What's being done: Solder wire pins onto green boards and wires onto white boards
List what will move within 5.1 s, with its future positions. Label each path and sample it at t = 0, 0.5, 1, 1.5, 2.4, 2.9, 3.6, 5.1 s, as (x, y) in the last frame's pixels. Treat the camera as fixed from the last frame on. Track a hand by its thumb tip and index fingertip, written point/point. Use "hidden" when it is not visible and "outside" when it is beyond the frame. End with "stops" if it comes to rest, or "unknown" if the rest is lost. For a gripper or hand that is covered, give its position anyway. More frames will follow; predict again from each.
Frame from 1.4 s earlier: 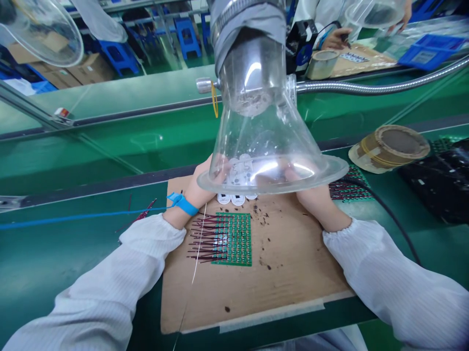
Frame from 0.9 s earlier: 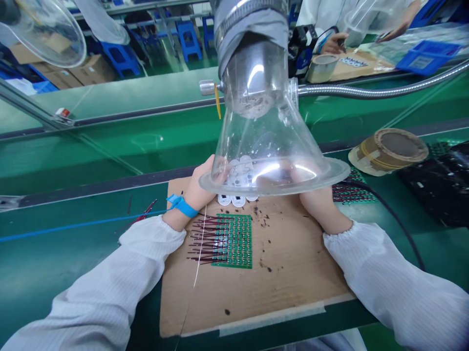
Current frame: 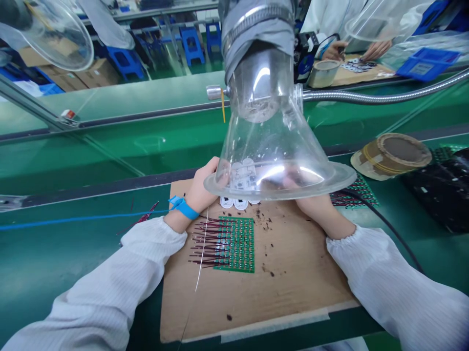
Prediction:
black soldering iron: (297, 178) (297, 182) (291, 184) (288, 185) (285, 185) (284, 186) (285, 181) (273, 186)
thin silver solder wire: (202, 253) (192, 251) stops
left hand: (229, 171)/(226, 172) (222, 171)/(214, 174) (222, 172)/(215, 175) (223, 175)/(216, 176) (221, 173)/(212, 176) (222, 174)/(215, 176) (212, 170)/(208, 172) (210, 170)/(206, 173)
right hand: (279, 181)/(277, 175) (292, 168)/(290, 177) (290, 177)/(290, 181) (273, 187)/(271, 182) (270, 186)/(269, 182) (267, 186)/(268, 185) (268, 177)/(268, 179) (255, 181)/(255, 182)

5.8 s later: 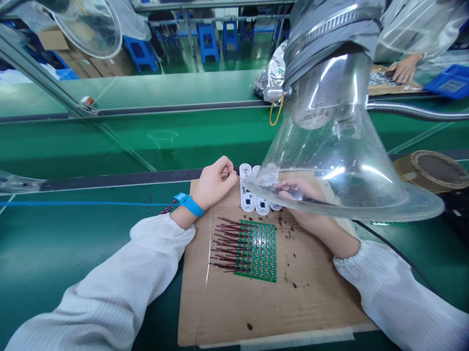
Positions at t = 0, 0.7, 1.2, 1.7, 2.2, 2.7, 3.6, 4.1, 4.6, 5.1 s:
black soldering iron: (300, 195) (326, 195) (383, 204) (379, 202) (289, 256) (295, 232) (327, 235) (350, 219) (346, 228) (338, 234)
thin silver solder wire: (209, 253) (206, 257) (216, 277) (211, 279) (156, 334) (138, 304) (173, 310) (201, 315) (206, 318) (205, 318)
green circuit board with red wires: (256, 251) (256, 251) (256, 251) (256, 251) (254, 251) (272, 229) (279, 238) (279, 233) (281, 237) (281, 237)
white oval board: (247, 188) (247, 188) (253, 181) (235, 134) (193, 154) stops
white oval board: (261, 192) (261, 192) (266, 183) (247, 129) (205, 142) stops
white oval board: (274, 187) (274, 187) (273, 181) (192, 154) (123, 131) stops
left hand: (233, 173)/(229, 176) (235, 167)/(237, 170) (269, 226)/(283, 214) (220, 148)/(221, 153) (167, 210)/(161, 206) (149, 196)/(145, 197) (253, 215)/(258, 214) (259, 218)/(259, 221) (262, 219)/(258, 223) (260, 219)/(257, 215)
right hand: (277, 192)/(276, 188) (317, 191)/(310, 192) (375, 187)/(357, 189) (372, 186)/(353, 185) (269, 282)/(261, 238) (285, 245)/(272, 220) (302, 225)/(293, 215) (325, 215)/(326, 204) (328, 223)/(322, 219) (316, 229)/(314, 229)

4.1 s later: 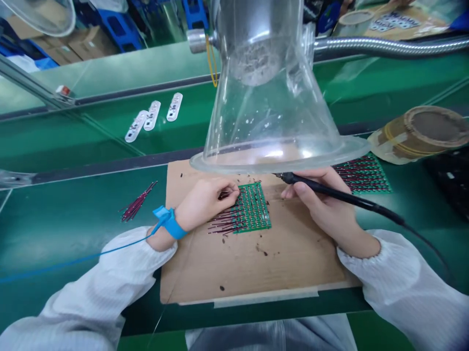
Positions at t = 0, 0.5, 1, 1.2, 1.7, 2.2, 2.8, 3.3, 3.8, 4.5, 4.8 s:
black soldering iron: (319, 187) (314, 196) (308, 203) (306, 202) (307, 204) (305, 203) (315, 194) (297, 201) (279, 209) (280, 205) (286, 202)
thin silver solder wire: (176, 278) (180, 280) (181, 280) (181, 281) (181, 281) (181, 282) (182, 278) (153, 270) (141, 276) (141, 272) (139, 273)
green circuit board with red wires: (251, 207) (250, 209) (250, 209) (250, 209) (250, 209) (250, 209) (250, 209) (250, 209) (246, 206) (242, 201) (242, 202)
left hand: (237, 194)/(237, 197) (240, 195)/(237, 199) (239, 195)/(238, 192) (239, 195)/(235, 199) (239, 196)/(236, 198) (239, 195)/(236, 194) (239, 195)/(236, 198) (175, 181)/(173, 183) (150, 185)/(149, 189) (145, 185)/(144, 186) (141, 182)/(141, 186)
right hand: (296, 185)/(297, 174) (298, 193)/(293, 190) (288, 200)/(286, 200) (286, 200)/(284, 198) (288, 200)/(285, 198) (284, 199)/(282, 197) (300, 186)/(295, 185) (276, 206)/(270, 199) (262, 220)/(255, 198) (274, 208)/(258, 195) (272, 203)/(262, 192)

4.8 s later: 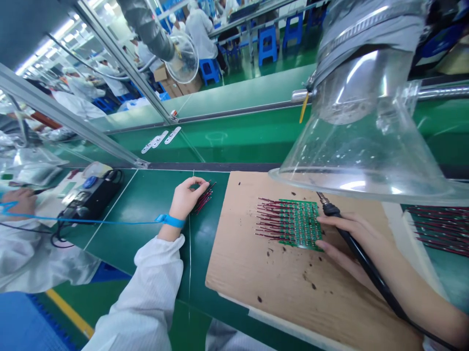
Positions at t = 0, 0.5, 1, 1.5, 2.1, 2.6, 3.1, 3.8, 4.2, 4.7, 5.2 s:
black soldering iron: (350, 241) (398, 248) (384, 242) (395, 254) (396, 246) (382, 252) (378, 250) (377, 248) (393, 245) (383, 240) (377, 238)
thin silver solder wire: (190, 255) (211, 263) (190, 266) (213, 297) (224, 281) (225, 283) (225, 283) (224, 282) (223, 284) (206, 263) (192, 257)
left hand: (208, 184)/(206, 187) (249, 192)/(246, 194) (212, 189)/(210, 192) (299, 215)/(294, 218) (291, 216)/(286, 219) (289, 216)/(289, 211) (291, 214)/(290, 208) (291, 214)/(290, 208) (288, 216)/(283, 219) (234, 189)/(232, 191) (210, 187)/(209, 187)
right hand: (330, 237)/(318, 222) (361, 229)/(352, 218) (355, 229)/(344, 222) (356, 229)/(362, 214) (366, 233)/(361, 232) (354, 241)/(356, 249) (351, 240)/(347, 237) (349, 238)/(350, 242) (366, 232)/(362, 231) (351, 229)/(351, 216) (349, 228)/(347, 217)

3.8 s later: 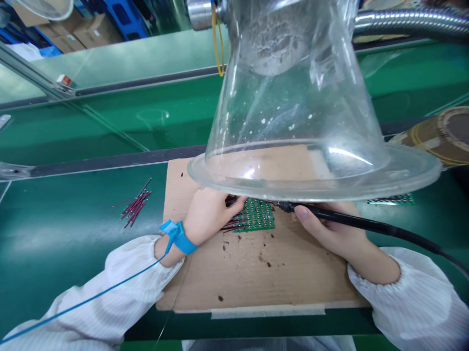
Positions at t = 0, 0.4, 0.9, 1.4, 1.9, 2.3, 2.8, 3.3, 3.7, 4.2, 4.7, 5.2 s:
black soldering iron: (315, 212) (327, 207) (319, 202) (314, 202) (330, 210) (332, 215) (331, 213) (323, 218) (322, 219) (320, 217) (320, 216) (331, 213)
thin silver solder wire: (175, 297) (177, 297) (154, 279) (142, 272) (159, 310) (173, 301) (172, 299) (171, 308) (171, 307) (171, 307) (172, 307) (174, 303)
left hand: (244, 194)/(243, 188) (242, 196)/(237, 200) (176, 180)/(175, 183) (147, 182)/(146, 182) (233, 205)/(236, 199) (240, 202)/(241, 200) (241, 202)/(239, 203) stops
right hand: (293, 207)/(294, 211) (306, 200)/(303, 198) (295, 198)/(294, 185) (293, 197)/(291, 187) (297, 201)/(292, 187) (297, 203)/(292, 191) (307, 204)/(308, 203) (300, 211)/(303, 212) (298, 213)/(301, 211) (295, 212)/(298, 211) (296, 209)/(297, 210) (309, 202)/(308, 204)

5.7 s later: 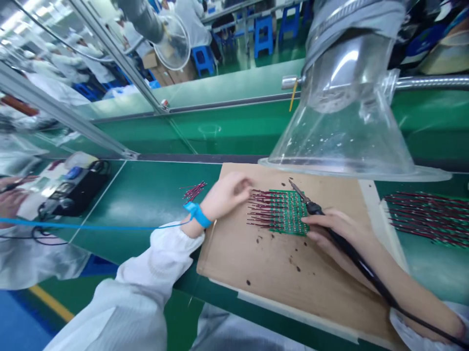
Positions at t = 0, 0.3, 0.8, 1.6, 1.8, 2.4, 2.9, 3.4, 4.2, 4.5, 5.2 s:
black soldering iron: (337, 237) (318, 237) (320, 235) (374, 231) (372, 232) (380, 228) (366, 239) (362, 238) (359, 237) (361, 237) (365, 228)
thin silver solder wire: (209, 244) (165, 248) (166, 245) (226, 246) (217, 256) (219, 265) (219, 265) (218, 266) (218, 265) (218, 266) (220, 252)
left hand: (246, 189)/(250, 186) (187, 184)/(187, 183) (189, 184)/(187, 186) (281, 197)/(281, 199) (280, 202)/(281, 203) (281, 210)/(276, 213) (280, 211)/(279, 211) (279, 211)/(277, 212) (279, 211)/(275, 214) (280, 211)/(274, 215) (281, 206)/(276, 205)
right hand: (309, 232)/(302, 223) (297, 234)/(290, 220) (300, 228)/(292, 214) (344, 213)/(333, 205) (342, 212)/(336, 200) (353, 221)/(355, 214) (340, 229)/(340, 233) (336, 232)/(335, 226) (334, 230)/(334, 224) (336, 231)/(335, 225) (335, 220)/(327, 212)

